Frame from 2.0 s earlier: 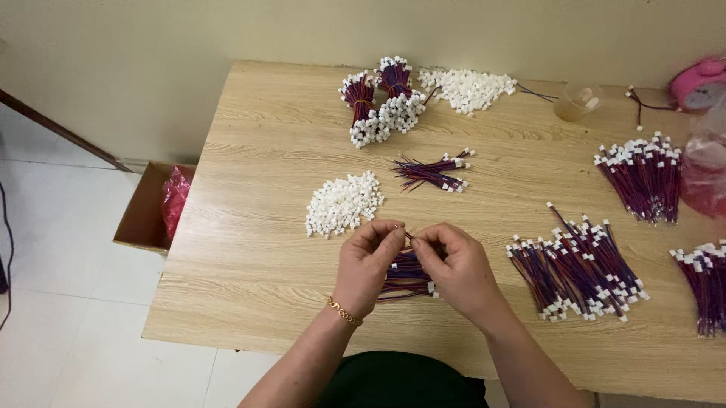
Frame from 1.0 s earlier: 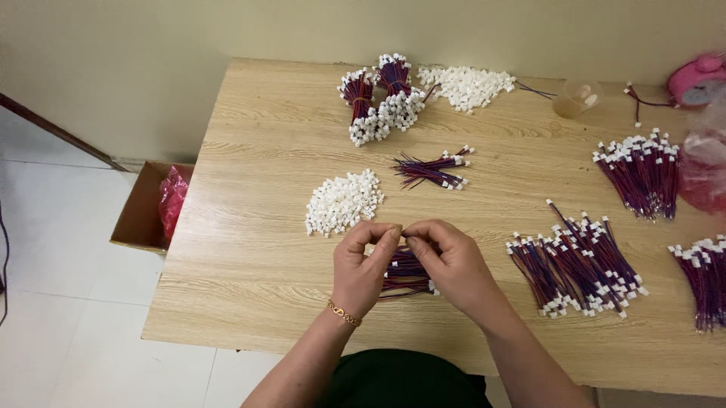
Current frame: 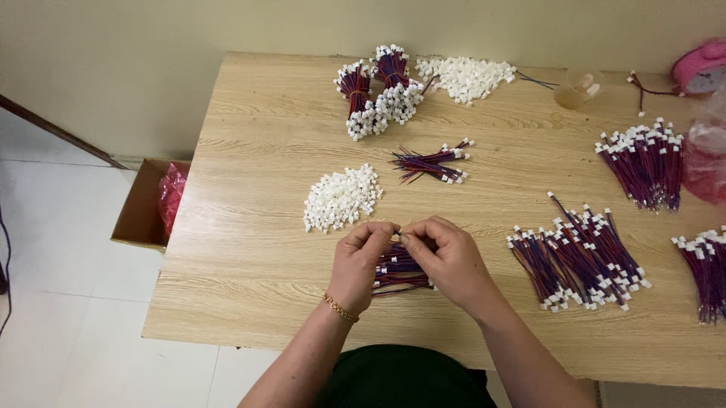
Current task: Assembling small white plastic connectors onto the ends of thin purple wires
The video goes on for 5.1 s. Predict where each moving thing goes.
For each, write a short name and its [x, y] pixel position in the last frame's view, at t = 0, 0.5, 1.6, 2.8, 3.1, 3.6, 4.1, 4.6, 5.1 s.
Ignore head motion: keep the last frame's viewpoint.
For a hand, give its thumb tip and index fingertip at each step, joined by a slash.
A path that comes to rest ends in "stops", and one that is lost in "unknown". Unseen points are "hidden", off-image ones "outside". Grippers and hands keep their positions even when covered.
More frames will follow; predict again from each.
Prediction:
purple and red wire pair: [399, 233] [398, 235] [412, 243] [396, 248] [396, 247] [397, 249] [397, 252] [398, 251] [395, 244]
left hand: [390, 227]/[396, 229] [379, 228]/[395, 232] [356, 226]/[347, 220] [380, 248]/[383, 238] [383, 251]/[386, 240] [385, 251]/[388, 240] [387, 251]/[391, 244] [390, 251]/[393, 245] [382, 243]/[387, 236]
right hand: [406, 235]/[401, 236] [404, 237]/[405, 240] [405, 250]/[404, 251] [404, 255]/[406, 258] [402, 254]/[404, 257] [401, 254]/[406, 259] [403, 254]/[407, 256] [402, 253]/[406, 257] [398, 249]/[395, 245]

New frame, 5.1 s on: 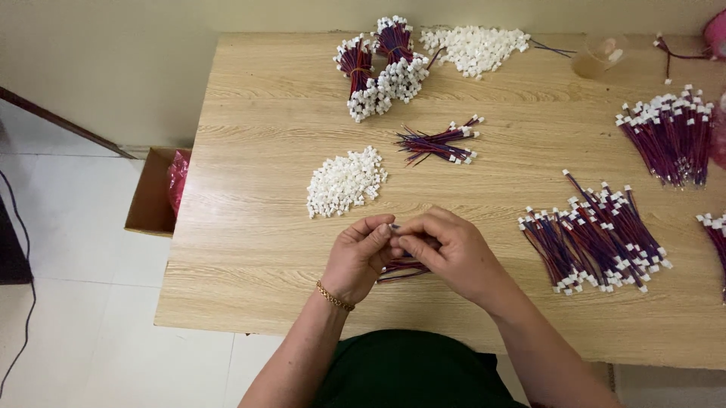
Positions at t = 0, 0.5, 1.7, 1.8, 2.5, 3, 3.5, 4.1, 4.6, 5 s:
purple and red wire pair: hidden hidden hidden hidden [444, 147] [425, 200] [425, 206] [408, 221] [410, 217] [408, 213]
left hand: [386, 229]/[392, 221] [388, 230]/[394, 222] [389, 229]/[392, 223] [386, 231]/[388, 223] [392, 215]/[395, 205] [434, 204]/[434, 180] [381, 217]/[384, 220] [403, 229]/[403, 228] [397, 218]/[401, 216] [393, 218]/[396, 221]
right hand: [402, 236]/[399, 231] [402, 235]/[407, 236] [402, 229]/[404, 226] [424, 209]/[419, 197] [466, 154]/[472, 156] [437, 202]/[435, 180] [468, 199]/[472, 178] [417, 224]/[417, 225] [419, 221]/[419, 224] [418, 217]/[414, 218]

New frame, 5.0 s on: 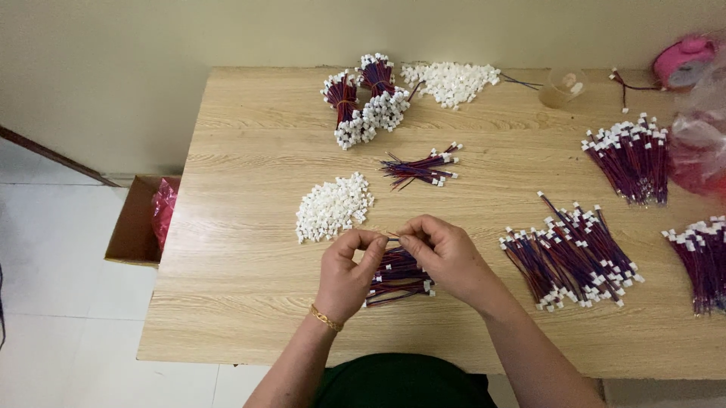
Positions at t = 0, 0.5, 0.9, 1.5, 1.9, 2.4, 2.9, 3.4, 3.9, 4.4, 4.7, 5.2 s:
purple and red wire pair: [394, 236] [397, 239] [409, 228] [409, 219] [402, 230] [397, 248] [396, 247] [397, 247] [396, 248] [394, 241] stops
small white plastic connector: hidden hidden hidden hidden [386, 229] [385, 242] [385, 245] [389, 248] [387, 244] stops
left hand: [380, 241]/[382, 243] [371, 232]/[374, 228] [374, 207]/[372, 196] [381, 206]/[380, 201] [387, 229]/[387, 215] [386, 249]/[385, 235] [384, 249]/[386, 237] [387, 251]/[389, 240] [393, 253]/[394, 243] [380, 242]/[385, 233] stops
right hand: [403, 240]/[399, 241] [399, 242]/[399, 242] [412, 234]/[411, 235] [411, 223]/[412, 226] [409, 234]/[409, 238] [401, 251]/[405, 251] [400, 253]/[403, 254] [401, 253]/[404, 254] [396, 253]/[402, 255] [395, 254]/[394, 249] [397, 249]/[400, 252] [401, 247]/[406, 250]

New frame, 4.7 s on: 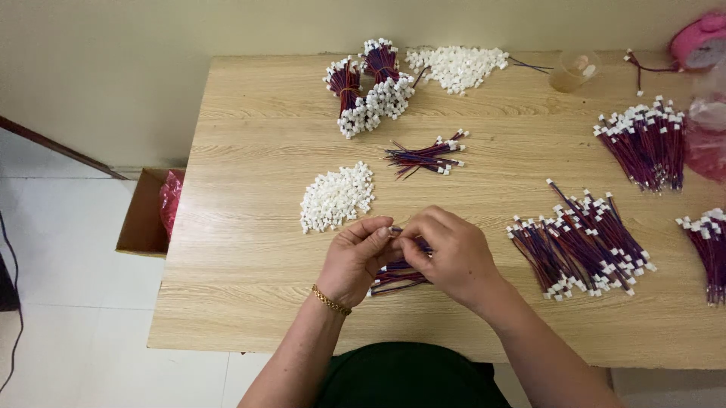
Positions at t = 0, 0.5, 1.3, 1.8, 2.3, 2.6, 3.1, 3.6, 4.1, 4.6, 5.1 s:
purple and red wire pair: hidden hidden hidden hidden [432, 160] [425, 190] [420, 228] [415, 217] [404, 230] [405, 226] [400, 222]
left hand: [387, 231]/[391, 221] [387, 232]/[392, 224] [390, 236]/[393, 228] [380, 244]/[384, 241] [385, 223]/[387, 210] [423, 206]/[416, 174] [412, 229]/[417, 228] [373, 230]/[378, 233] [401, 230]/[402, 233] [396, 226]/[398, 227] [390, 224]/[391, 230]
right hand: [403, 238]/[406, 241] [407, 235]/[412, 239] [402, 235]/[408, 237] [463, 172]/[465, 167] [461, 170]/[461, 168] [437, 196]/[435, 192] [428, 229]/[422, 224] [452, 215]/[450, 202] [412, 233]/[410, 234] [415, 228]/[413, 234] [410, 223]/[402, 220]

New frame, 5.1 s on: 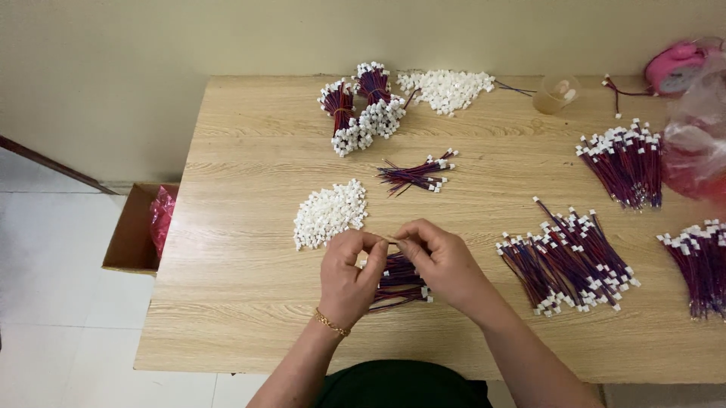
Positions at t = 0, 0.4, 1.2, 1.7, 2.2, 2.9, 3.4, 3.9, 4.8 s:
left hand: [383, 241]/[384, 247] [383, 239]/[391, 242] [382, 238]/[392, 241] [382, 239]/[390, 241] [383, 240]/[388, 243] [367, 223]/[363, 213] [365, 216]/[363, 217] [370, 231]/[383, 231] [377, 239]/[383, 241]
right hand: [403, 241]/[394, 237] [402, 244]/[398, 244] [400, 246]/[401, 248] [400, 246]/[401, 247] [396, 248]/[399, 250] [401, 250]/[405, 251] [405, 242]/[409, 245] [398, 254]/[403, 255] [397, 253]/[402, 257]

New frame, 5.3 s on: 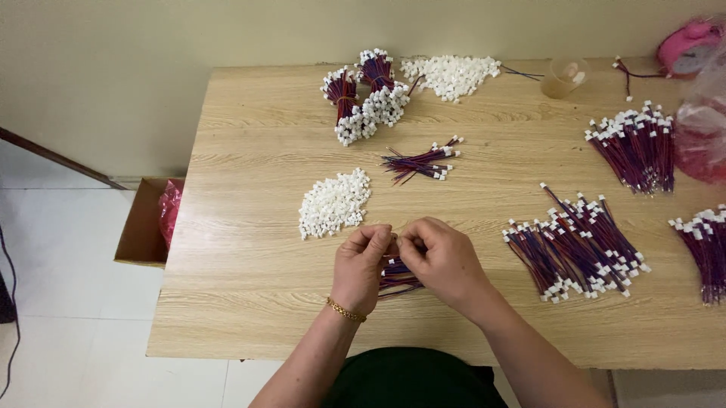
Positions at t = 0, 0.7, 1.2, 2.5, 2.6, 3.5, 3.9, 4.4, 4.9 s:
purple and red wire pair: hidden hidden hidden hidden hidden [422, 166] [412, 213] [419, 218] [405, 227]
left hand: [387, 229]/[389, 230] [383, 226]/[385, 223] [378, 227]/[380, 221] [384, 229]/[381, 224] [381, 232]/[380, 228] [382, 219]/[378, 201] [419, 216]/[420, 197] [390, 230]/[394, 229] [392, 230]/[396, 233]
right hand: [399, 239]/[403, 242] [395, 236]/[395, 236] [394, 243]/[398, 246] [392, 231]/[397, 227] [417, 205]/[420, 201] [447, 177]/[446, 171] [425, 216]/[418, 210] [446, 214]/[439, 204] [416, 221]/[417, 214]

